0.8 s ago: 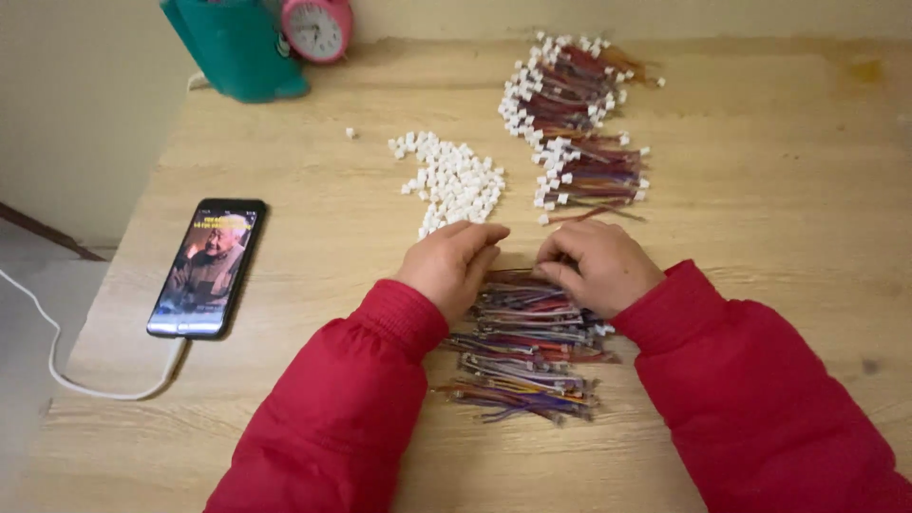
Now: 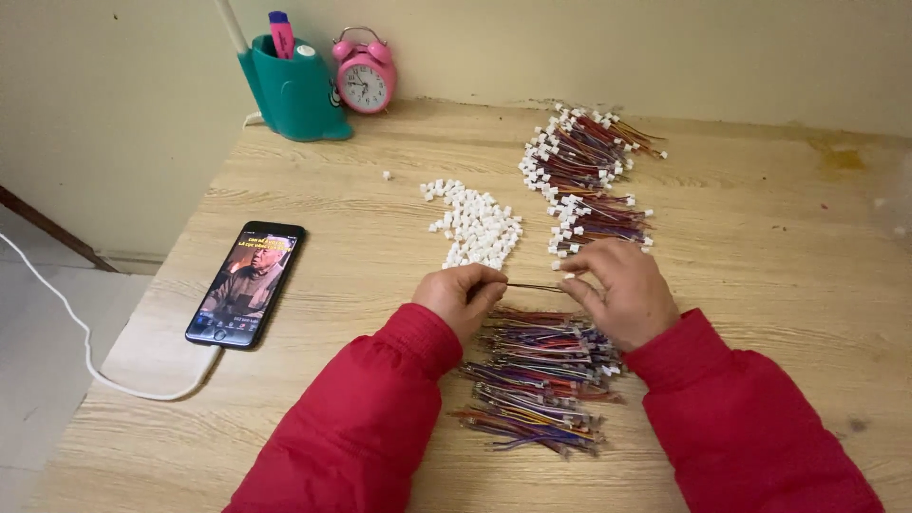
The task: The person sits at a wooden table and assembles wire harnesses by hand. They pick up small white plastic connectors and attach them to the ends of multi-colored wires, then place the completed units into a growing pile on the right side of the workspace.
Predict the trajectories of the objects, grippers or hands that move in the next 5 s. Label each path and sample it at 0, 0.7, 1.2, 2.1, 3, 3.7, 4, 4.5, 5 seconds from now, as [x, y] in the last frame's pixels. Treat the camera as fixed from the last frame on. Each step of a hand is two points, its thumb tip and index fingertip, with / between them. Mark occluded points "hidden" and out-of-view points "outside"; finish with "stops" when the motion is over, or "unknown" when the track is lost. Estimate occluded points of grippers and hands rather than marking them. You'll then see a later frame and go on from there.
thin dark red wire lead: [542, 288] [561, 281] [565, 282] [566, 287] [561, 292] [562, 295] stops
left hand: [501, 290]/[506, 284] [496, 265]/[497, 255] [494, 266]/[491, 262] [514, 280]/[519, 263] [532, 291]/[529, 277] [519, 289]/[523, 274] stops
right hand: [564, 279]/[562, 275] [550, 278]/[550, 284] [551, 279]/[549, 284] [556, 285]/[552, 286] [554, 286]/[552, 288] [556, 290]/[557, 295] [556, 293]/[557, 302] stops

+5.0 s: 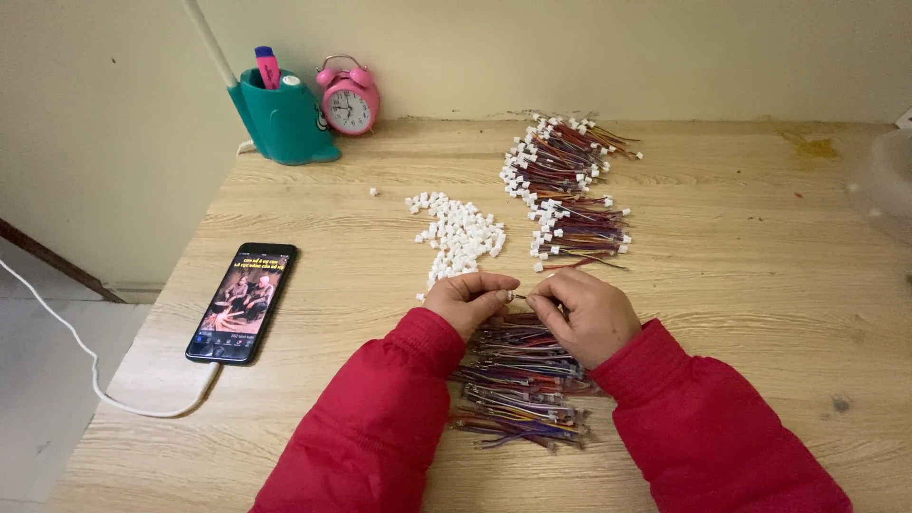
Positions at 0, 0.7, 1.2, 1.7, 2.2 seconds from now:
thin dark red wire lead: [542, 301] [553, 281] [572, 268] [579, 265] [579, 265]
small white plastic connector: [509, 295] [522, 275] [542, 274] [541, 282] [541, 282]
left hand: [506, 295]/[510, 283] [478, 276]/[482, 258] [467, 285]/[471, 273] [476, 285]/[478, 277] [497, 298]/[496, 293]
right hand: [531, 297]/[536, 304] [543, 279]/[539, 280] [560, 280]/[558, 269] [535, 322]/[537, 317] [536, 322]/[540, 319]

